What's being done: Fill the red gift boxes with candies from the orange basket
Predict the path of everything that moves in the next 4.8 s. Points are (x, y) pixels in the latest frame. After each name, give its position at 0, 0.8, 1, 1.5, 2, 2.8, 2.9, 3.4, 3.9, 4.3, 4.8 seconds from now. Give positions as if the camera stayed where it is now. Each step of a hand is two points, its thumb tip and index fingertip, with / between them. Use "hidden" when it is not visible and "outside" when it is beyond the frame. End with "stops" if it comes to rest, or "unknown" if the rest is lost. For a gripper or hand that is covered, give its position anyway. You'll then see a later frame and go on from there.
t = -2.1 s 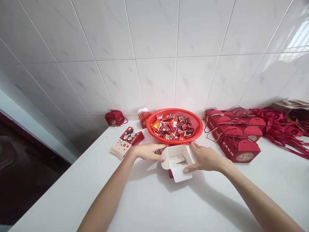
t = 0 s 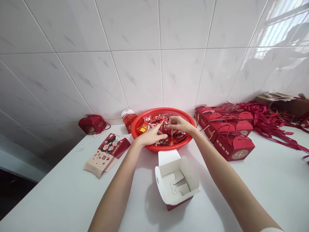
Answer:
handful of red and white wrapped candies: (166, 123) (163, 132) (164, 128) (170, 126) (181, 123) (182, 122) (183, 123) (183, 122) (183, 123) (183, 123) (178, 125)
left hand: (167, 136)/(162, 123) (163, 129)/(163, 118) (167, 132)/(166, 124) (166, 128)/(167, 133) (164, 141)/(166, 136) (166, 147)/(162, 149) (168, 148)/(163, 150) (170, 146)/(167, 149) (174, 146)/(177, 146) (170, 141)/(173, 140) (166, 126)/(166, 119)
right hand: (166, 127)/(170, 127) (164, 130)/(162, 129) (166, 129)/(167, 129) (169, 120)/(173, 122) (178, 113)/(181, 115) (178, 115)/(177, 117) (178, 116)/(178, 117) (178, 115)/(178, 116) (178, 115)/(178, 117) (178, 115)/(178, 116) (174, 119)/(174, 121)

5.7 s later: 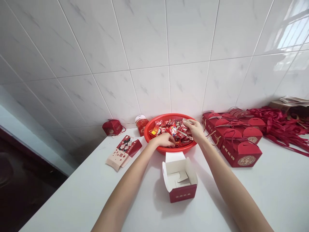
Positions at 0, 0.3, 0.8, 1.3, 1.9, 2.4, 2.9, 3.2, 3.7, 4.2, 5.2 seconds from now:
left hand: (173, 145)/(175, 144) (169, 150)/(173, 149) (173, 141)/(176, 141) (174, 132)/(175, 130) (171, 126)/(173, 128) unknown

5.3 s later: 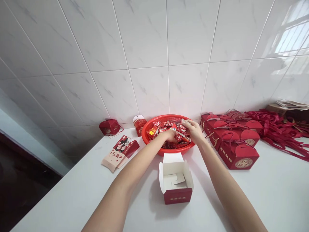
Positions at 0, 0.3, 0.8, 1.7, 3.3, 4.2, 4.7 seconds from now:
red gift box with white interior: (176, 181) (176, 181) (176, 181) (176, 181) (171, 187) stops
handful of red and white wrapped candies: (185, 129) (185, 128) (186, 128) (183, 132) (168, 192) (168, 192) hidden
left hand: (176, 144)/(177, 141) (172, 136)/(176, 132) unknown
right hand: (181, 121)/(183, 124) (182, 120)/(183, 123) (183, 120)/(184, 123) (180, 122)/(182, 126) (179, 177)/(177, 167) (184, 178)/(179, 164) (178, 179)/(178, 171)

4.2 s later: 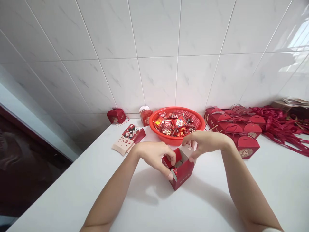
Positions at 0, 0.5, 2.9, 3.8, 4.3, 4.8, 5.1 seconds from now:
red gift box with white interior: (180, 169) (178, 170) (260, 143) (262, 146) stops
gift box with cartoon wedding couple: (128, 140) (128, 140) (128, 140) (138, 143) (144, 143) (137, 143) (148, 149)
left hand: (172, 179)/(171, 169) (176, 166)/(175, 157) (189, 186)/(179, 199) (135, 142)/(132, 135) (141, 144)/(134, 141) (141, 130)/(139, 135) (150, 136)/(149, 139)
right hand: (190, 160)/(185, 149) (184, 161)/(184, 156) (252, 132)/(259, 127) (165, 133)/(162, 128) (156, 158)/(153, 150) (145, 150)/(144, 145) (159, 136)/(155, 129)

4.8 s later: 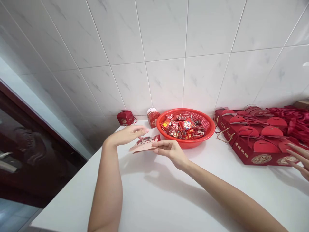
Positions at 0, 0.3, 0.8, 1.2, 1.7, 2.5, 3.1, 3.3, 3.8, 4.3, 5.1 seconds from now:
gift box with cartoon wedding couple: (146, 144) (157, 152) (181, 163) (181, 161) (182, 157) stops
handful of red and yellow wrapped candies: hidden hidden hidden hidden hidden (188, 133) (189, 131) (190, 126) (189, 124) (187, 118) (190, 117)
left hand: (150, 132)/(147, 136) (159, 138)/(158, 141) (186, 142)/(178, 147) (186, 137)/(179, 143) (182, 139)/(183, 138) (185, 144)/(186, 141) (185, 138)/(185, 136) (186, 129)/(188, 128) (182, 124)/(185, 121) (187, 118)/(180, 125) (188, 115)/(184, 124)
right hand: (154, 152)/(153, 146) (168, 139)/(163, 131) (195, 118)/(194, 118) (195, 119)/(193, 119) (189, 131)/(190, 124) (187, 141)/(186, 133) (185, 130)/(187, 129) (188, 119)/(188, 121) (189, 117)/(187, 119) (191, 114)/(188, 119) (192, 121)/(192, 121)

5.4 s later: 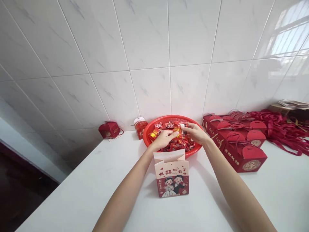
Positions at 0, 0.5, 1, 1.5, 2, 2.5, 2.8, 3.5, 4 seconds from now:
handful of red and yellow wrapped candies: (180, 131) (187, 130) (186, 130) (187, 130) (185, 131) (182, 133) (182, 132) (179, 133) (179, 134)
left hand: (180, 132)/(174, 139) (180, 156)/(172, 155) (176, 158)/(178, 157) (180, 153)/(174, 151) (178, 131)/(174, 136) (173, 130)/(174, 126) (173, 133)/(172, 123) (175, 137)/(175, 123) (172, 133)/(173, 123)
right hand: (181, 127)/(180, 127) (186, 122)/(187, 121) (185, 123)/(187, 123) (185, 123)/(187, 122) (182, 125)/(183, 124) (179, 135)/(179, 128) (182, 130)/(182, 125) (177, 133)/(178, 132) (177, 130)/(179, 133)

